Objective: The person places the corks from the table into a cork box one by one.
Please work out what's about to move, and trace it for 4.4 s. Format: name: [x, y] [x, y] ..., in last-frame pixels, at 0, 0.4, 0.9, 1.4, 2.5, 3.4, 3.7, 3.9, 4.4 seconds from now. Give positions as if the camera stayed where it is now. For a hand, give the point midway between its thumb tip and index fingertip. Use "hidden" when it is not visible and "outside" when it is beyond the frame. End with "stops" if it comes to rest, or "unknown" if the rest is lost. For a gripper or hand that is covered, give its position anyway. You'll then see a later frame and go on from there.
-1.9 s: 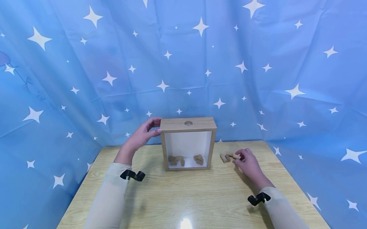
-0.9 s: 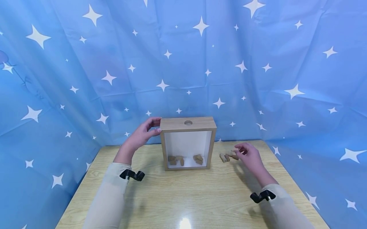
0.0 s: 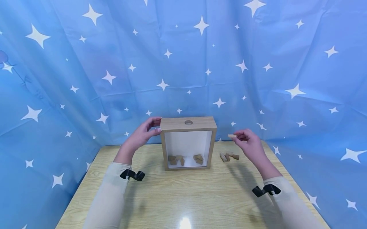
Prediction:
light tan cork: [232, 136] [228, 128] [220, 120] [205, 117] [189, 122] [193, 162] stops
right hand: [237, 137] [234, 129] [227, 122] [212, 117] [195, 120] [217, 122] [231, 130] [236, 137] [240, 151]

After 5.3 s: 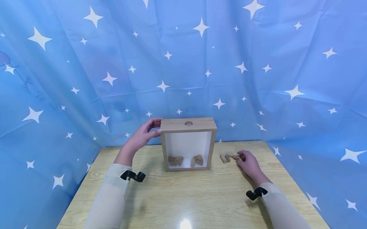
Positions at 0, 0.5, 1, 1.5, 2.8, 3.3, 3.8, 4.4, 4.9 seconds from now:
brown cork: [236, 157] [236, 157] [239, 153] [237, 140] [213, 118] [201, 119] [193, 121] [188, 122] [191, 158]
right hand: [242, 157] [242, 158] [244, 154] [242, 141] [218, 115] [204, 116] [195, 119] [192, 122] [196, 120]

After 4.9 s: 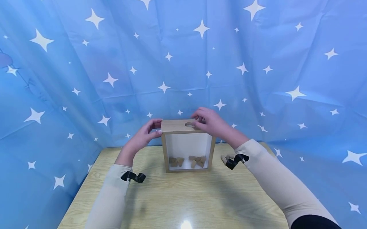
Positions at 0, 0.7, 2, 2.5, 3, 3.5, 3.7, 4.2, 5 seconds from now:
pale beige cork: [224, 159] [224, 159] [224, 159] [224, 158] [224, 158] [224, 154] [223, 150] [224, 144] [225, 135]
right hand: [197, 121] [227, 126] [229, 157] [229, 158] [228, 159] [228, 155] [227, 152] [226, 144] [230, 137]

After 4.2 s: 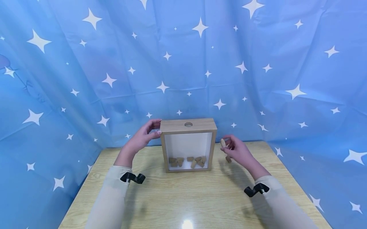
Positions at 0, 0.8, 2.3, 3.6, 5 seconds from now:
pale beige cork: [223, 144] [224, 135] [213, 117] [190, 123] [187, 165]
right hand: [226, 144] [230, 136] [221, 117] [195, 120] [214, 123]

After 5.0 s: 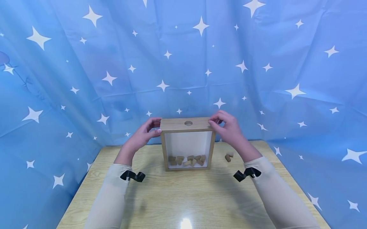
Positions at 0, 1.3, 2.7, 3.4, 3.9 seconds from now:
brown cork: [228, 158] [228, 158] [228, 158] [226, 157] [225, 146]
right hand: [214, 122] [233, 150] [231, 158] [229, 157] [229, 145]

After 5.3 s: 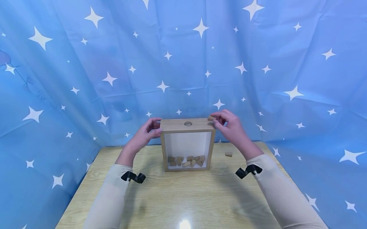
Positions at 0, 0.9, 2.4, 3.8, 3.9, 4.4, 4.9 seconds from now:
brown cork: [212, 118] [193, 119] [184, 158] stops
right hand: [216, 118] [201, 119] [199, 120] [234, 142] [234, 144] [234, 151] [234, 153]

